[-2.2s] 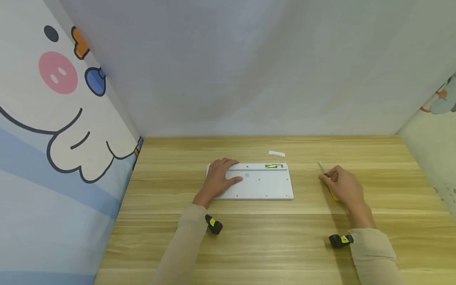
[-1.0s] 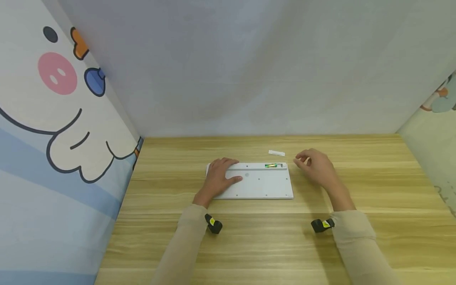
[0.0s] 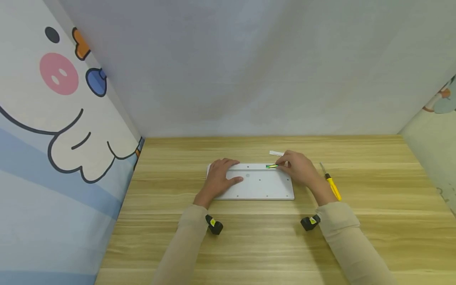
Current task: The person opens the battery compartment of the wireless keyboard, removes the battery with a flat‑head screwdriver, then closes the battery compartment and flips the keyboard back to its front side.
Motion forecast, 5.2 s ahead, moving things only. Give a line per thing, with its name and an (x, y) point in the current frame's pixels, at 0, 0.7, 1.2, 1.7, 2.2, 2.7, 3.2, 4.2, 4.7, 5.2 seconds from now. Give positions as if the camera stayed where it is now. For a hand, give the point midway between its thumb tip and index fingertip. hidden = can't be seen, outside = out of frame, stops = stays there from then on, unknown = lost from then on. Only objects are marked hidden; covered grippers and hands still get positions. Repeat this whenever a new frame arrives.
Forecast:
green battery: (272, 166) (273, 166) (280, 162) (295, 155) (302, 154) stops
right hand: (271, 165) (273, 164) (281, 160) (295, 155) (300, 153) (301, 154) (303, 156) (295, 153) (277, 153) (274, 154)

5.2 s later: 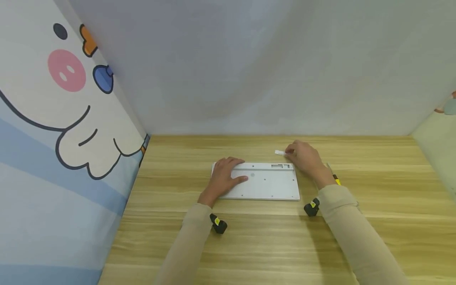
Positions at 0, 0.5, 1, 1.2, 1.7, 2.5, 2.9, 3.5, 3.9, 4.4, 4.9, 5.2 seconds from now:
white battery cover: (282, 153) (282, 152) (284, 150) (285, 148) (286, 150) (284, 160) (280, 163) stops
right hand: (280, 154) (280, 153) (283, 150) (284, 149) (284, 150) (281, 157) (279, 160) (278, 162) (277, 162) (275, 166) stops

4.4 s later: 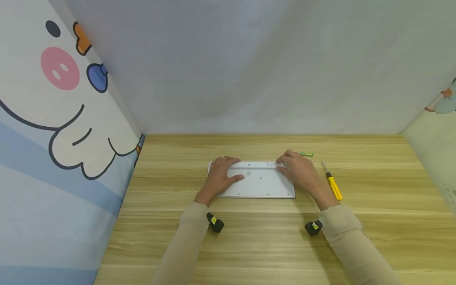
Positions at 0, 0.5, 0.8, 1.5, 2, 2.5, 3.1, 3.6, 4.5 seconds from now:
left hand: (239, 166) (239, 166) (239, 166) (239, 166) (239, 166) (241, 166) (259, 167) (274, 172) (284, 179)
right hand: (271, 165) (271, 165) (272, 165) (272, 165) (275, 166) (280, 166) (298, 168) (317, 174) (324, 181)

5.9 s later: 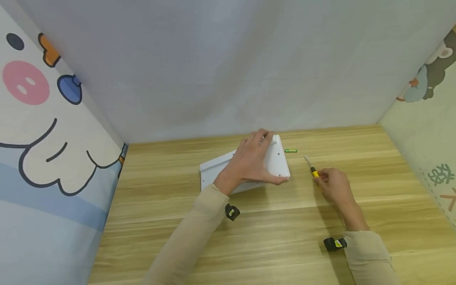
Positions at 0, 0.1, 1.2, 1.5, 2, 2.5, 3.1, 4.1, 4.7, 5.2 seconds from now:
white wireless keyboard: (244, 165) (244, 164) (239, 156) (235, 155) (232, 155) (232, 156) (236, 158) (234, 158) (237, 156) (239, 160)
left hand: (274, 155) (273, 153) (251, 137) (243, 136) (233, 136) (229, 138) (232, 138) (217, 132) (207, 137) (204, 148)
right hand: (308, 174) (308, 174) (308, 174) (309, 173) (294, 165) (257, 173) (242, 180) (244, 180) (257, 174) (265, 173)

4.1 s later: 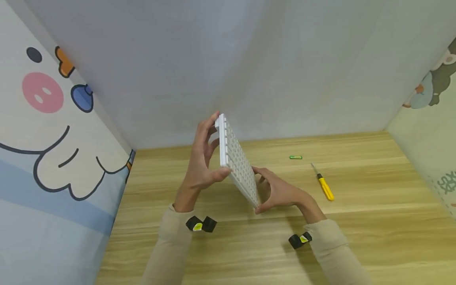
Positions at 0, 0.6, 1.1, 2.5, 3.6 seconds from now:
white wireless keyboard: (239, 164) (241, 161) (243, 166) (241, 177) (245, 180)
left hand: (221, 138) (211, 143) (209, 154) (200, 177) (207, 181)
right hand: (248, 186) (261, 180) (269, 179) (275, 172) (274, 175)

